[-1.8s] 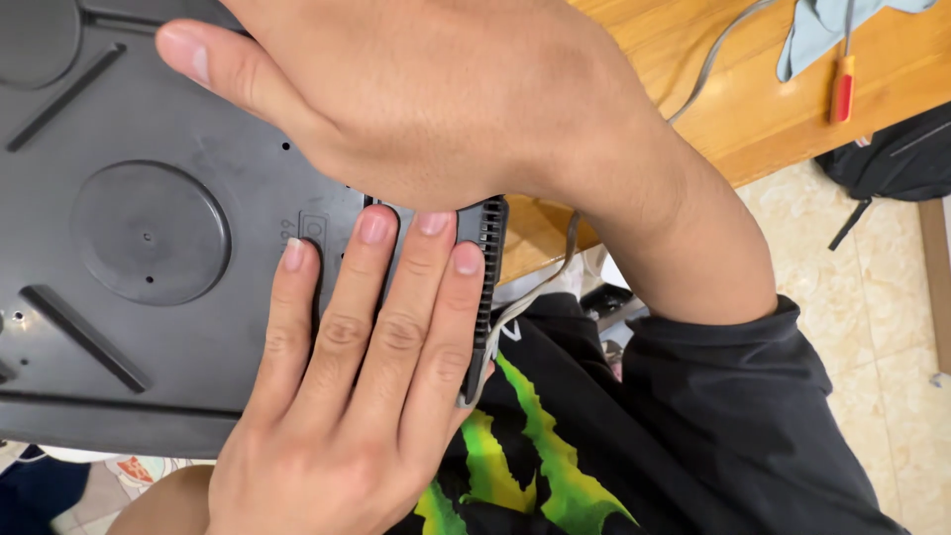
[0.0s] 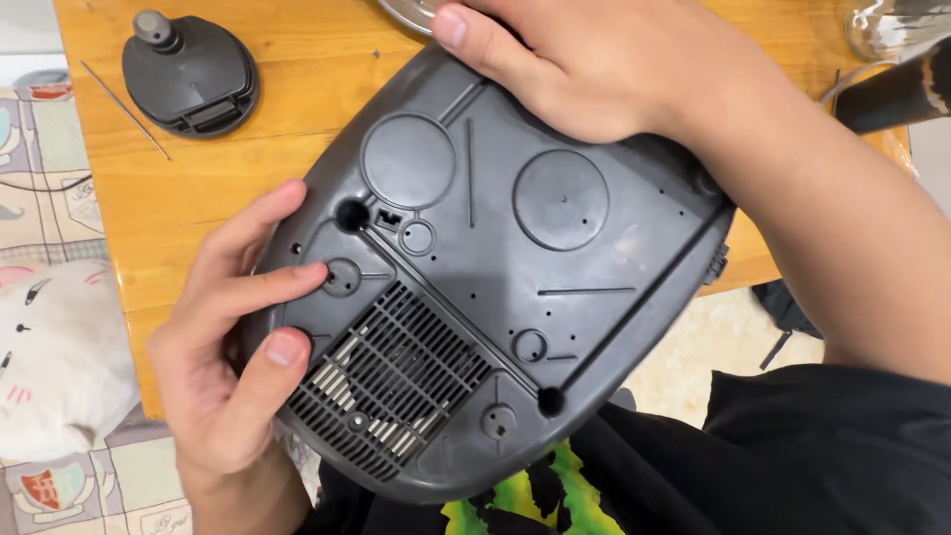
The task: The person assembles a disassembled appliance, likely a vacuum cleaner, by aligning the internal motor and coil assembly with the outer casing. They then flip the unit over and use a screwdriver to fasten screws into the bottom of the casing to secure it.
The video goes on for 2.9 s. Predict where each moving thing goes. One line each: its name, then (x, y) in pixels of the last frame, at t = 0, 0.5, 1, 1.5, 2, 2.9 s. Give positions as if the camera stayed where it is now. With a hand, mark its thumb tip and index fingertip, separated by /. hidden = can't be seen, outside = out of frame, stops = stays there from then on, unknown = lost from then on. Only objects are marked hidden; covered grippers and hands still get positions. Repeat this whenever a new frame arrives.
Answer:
dark gray plastic appliance: (490, 267) (513, 243) (527, 257) (555, 258) (555, 258) (575, 241)
left hand: (291, 334)/(315, 276) (311, 341)/(334, 279) (411, 488)/(374, 378) (449, 503)/(423, 362) (454, 492)/(434, 337) (381, 76)/(391, 47)
right hand: (447, 21)/(482, 47) (642, 385)/(613, 380) unknown

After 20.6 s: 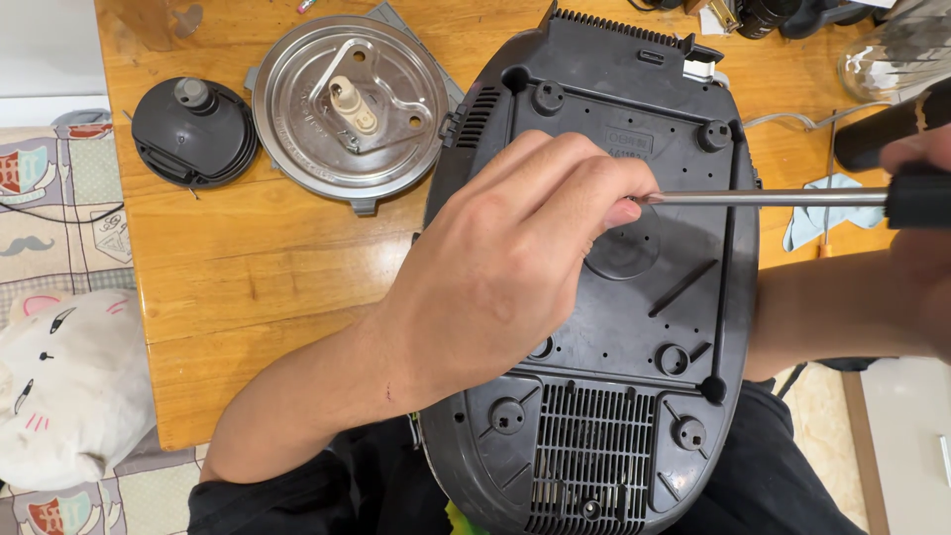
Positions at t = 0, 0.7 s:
left hand: (616, 192)/(636, 203) (645, 214)/(671, 214)

